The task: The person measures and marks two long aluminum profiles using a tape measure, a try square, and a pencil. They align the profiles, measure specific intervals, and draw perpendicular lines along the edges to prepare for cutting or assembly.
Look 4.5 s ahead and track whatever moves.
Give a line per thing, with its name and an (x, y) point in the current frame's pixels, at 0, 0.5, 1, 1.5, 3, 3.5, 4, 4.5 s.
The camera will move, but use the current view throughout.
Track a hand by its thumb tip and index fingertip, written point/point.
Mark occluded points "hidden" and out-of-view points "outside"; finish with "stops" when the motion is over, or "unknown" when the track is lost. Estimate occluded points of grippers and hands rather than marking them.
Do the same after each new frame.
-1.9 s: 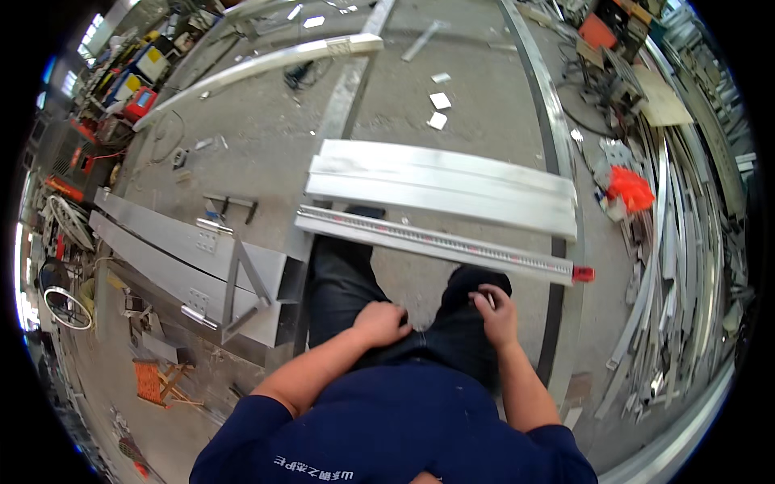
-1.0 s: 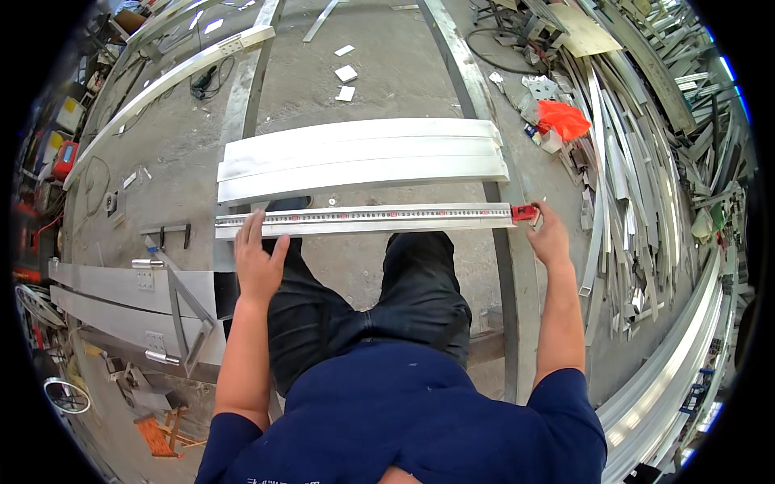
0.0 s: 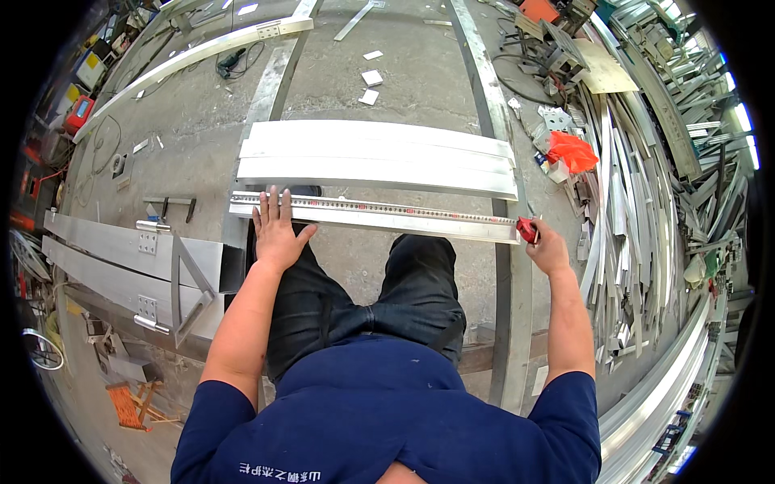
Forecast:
red tape measure: (527, 230) (506, 235) (491, 288) (513, 311) (519, 310) stops
long aluminum profile: (375, 219) (375, 219) (375, 219) (379, 217) (372, 196) stops
wooden pencil: (536, 237) (525, 260) (511, 288) (535, 305) hidden hidden hidden hidden
right hand: (531, 243)/(533, 221) (514, 251)/(515, 227) (494, 291)/(498, 279) (522, 301)/(528, 297) (454, 250)/(450, 245) (464, 205)/(444, 204) (465, 207)/(448, 204) (475, 210)/(455, 203)

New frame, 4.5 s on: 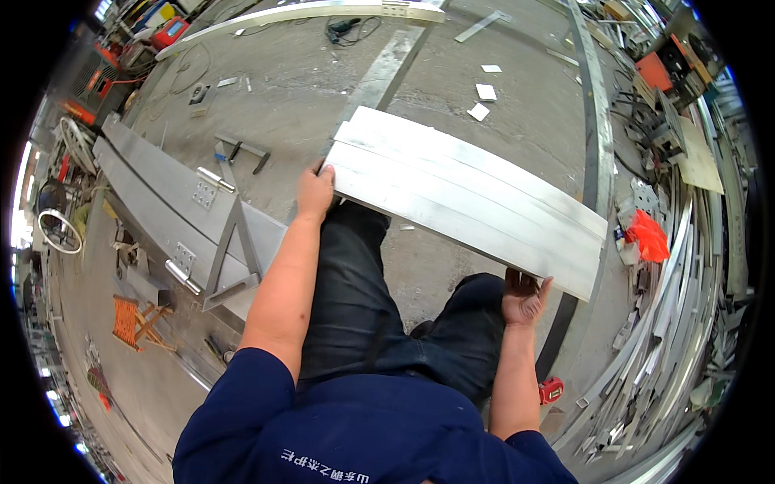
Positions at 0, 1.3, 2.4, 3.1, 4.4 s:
long aluminum profile: (454, 223) (469, 245) (474, 246) (460, 257) (461, 254)
long aluminum profile: (464, 203) (466, 219) (473, 221) (466, 233) (471, 231)
wooden pencil: hidden hidden (517, 309) (502, 329) (496, 327)
left hand: (330, 165)/(327, 160) (311, 169)/(308, 168) (425, 245)/(432, 190) (448, 273)/(468, 217) (262, 285)/(248, 262)
right hand: (553, 278)/(536, 262) (543, 285)/(528, 266) (535, 311)/(517, 297) (488, 324)/(496, 310) (480, 321)/(489, 308)

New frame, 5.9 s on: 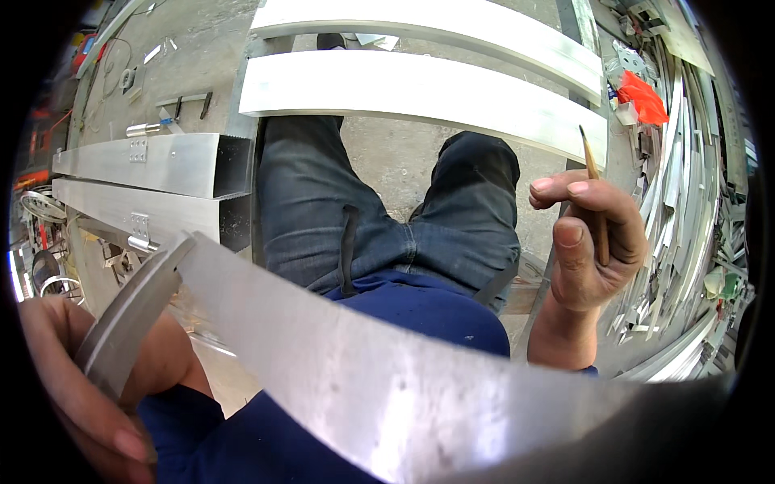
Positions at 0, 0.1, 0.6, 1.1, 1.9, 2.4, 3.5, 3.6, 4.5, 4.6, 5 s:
triangular metal try square: (315, 363) (318, 377) (297, 272) (330, 146) (292, 183) (401, 86) (430, 94) (432, 96) (435, 96) stops
wooden pencil: (595, 191) (591, 192) (582, 196) (579, 189) (581, 193) (547, 130) (518, 95) stops
right hand: (551, 233)/(573, 187) (552, 229)/(569, 185) (553, 215)/(565, 183) (548, 192)/(559, 172) (555, 191)/(562, 177) (508, 152)/(539, 104) (494, 140)/(514, 79) stops

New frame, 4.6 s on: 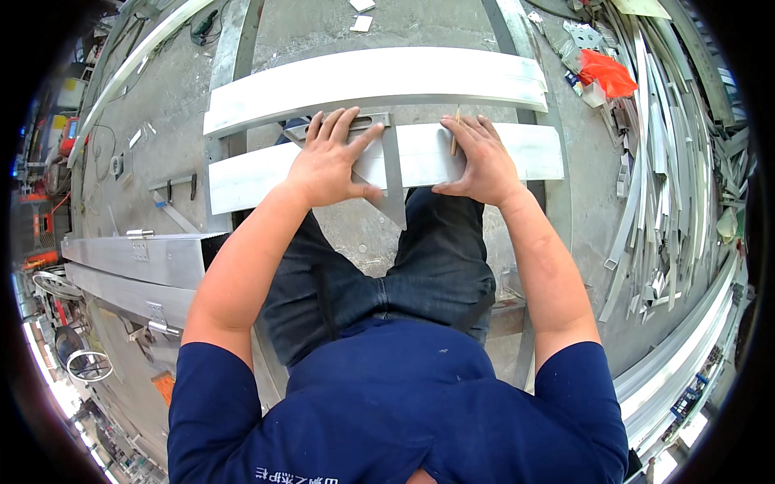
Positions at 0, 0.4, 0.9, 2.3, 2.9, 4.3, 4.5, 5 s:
triangular metal try square: (369, 163) (369, 158) (366, 164) (368, 162) (506, 149) (512, 151) stops
wooden pencil: (454, 132) (454, 129) (437, 143) (568, 224) (569, 245) (560, 247) (560, 247) (581, 188)
left hand: (371, 192)/(378, 124) (358, 191)/(388, 141) (355, 196)/(388, 146) (360, 137)/(354, 110) (505, 122)/(489, 111) (506, 119)/(500, 99) stops
right hand: (440, 184)/(444, 118) (439, 184)/(445, 117) (426, 140)/(421, 136) (555, 219)/(553, 209) (562, 242)/(563, 231) (555, 244)/(556, 232) (555, 242)/(557, 231) (578, 182)/(571, 175)

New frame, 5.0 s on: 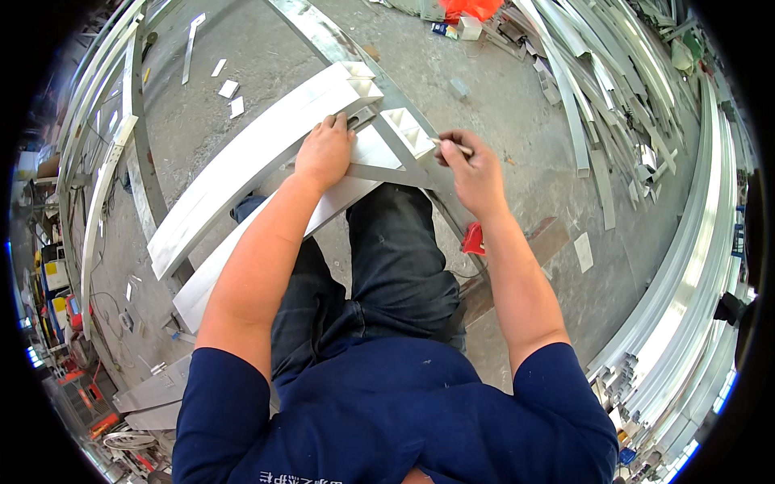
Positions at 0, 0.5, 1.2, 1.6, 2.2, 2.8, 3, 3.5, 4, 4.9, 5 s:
triangular metal try square: (378, 154) (374, 152) (370, 154) (341, 173) (342, 172) (344, 173) (348, 171) (346, 171) (347, 173) (311, 201) (316, 197)
wooden pencil: (453, 145) (399, 115) (506, 217) (476, 216) (410, 197) (406, 160) (379, 131) (365, 130) (442, 205) (381, 229) (381, 226)
left hand: (349, 132)/(340, 116) (352, 133)/(344, 118) (345, 137)/(338, 120) (320, 153)/(316, 137) (322, 153)/(317, 136) (323, 154)/(320, 137) (324, 153)/(321, 137) (324, 153)/(322, 136) (323, 151)/(321, 137) (287, 179)/(286, 163) (292, 175)/(291, 158)
right hand: (443, 143)/(437, 139) (392, 118)/(392, 112) (497, 217)/(499, 212) (458, 215)/(457, 217) (395, 199)/(397, 196) (400, 130)/(398, 156) (369, 129)/(373, 132) (355, 134)/(358, 128) (425, 204)/(430, 208) (371, 234)/(370, 229) (370, 231)/(369, 226)

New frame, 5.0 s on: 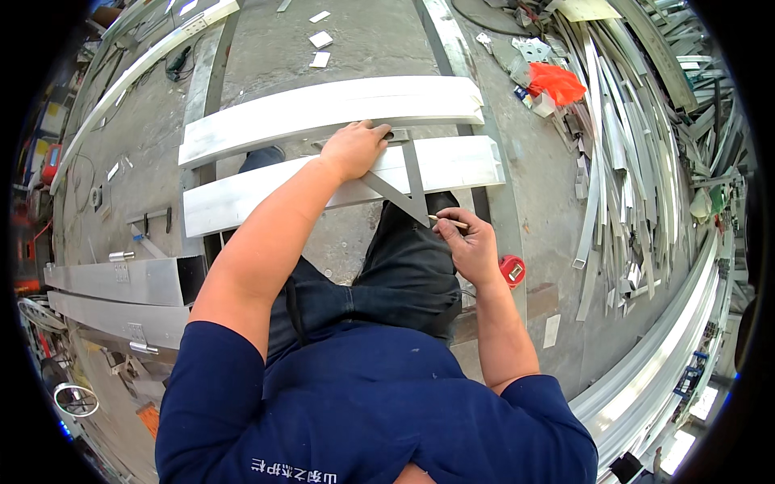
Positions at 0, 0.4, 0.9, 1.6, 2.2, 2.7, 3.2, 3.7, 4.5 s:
triangular metal try square: (390, 172) (393, 171) (391, 171) (392, 172) (393, 171) (397, 170) (397, 174) (398, 176) (368, 176)
wooden pencil: (449, 221) (458, 225) (461, 209) (450, 164) (451, 163) (450, 164) (436, 147) (459, 222) (414, 218)
left hand: (383, 141)/(383, 128) (386, 144)/(387, 128) (384, 144)/(384, 129) (385, 144)/(385, 128) (385, 143)/(386, 129) (386, 209)/(411, 150) (380, 202)/(415, 165) (382, 205)/(416, 164) (362, 147)/(359, 134)
right hand: (440, 221)/(437, 217) (450, 223)/(448, 219) (453, 206)/(449, 203) (445, 157)/(438, 157) (445, 157)/(439, 157) (447, 160)/(440, 159) (431, 147)/(429, 144) (448, 217)/(450, 218) (400, 218)/(402, 222)

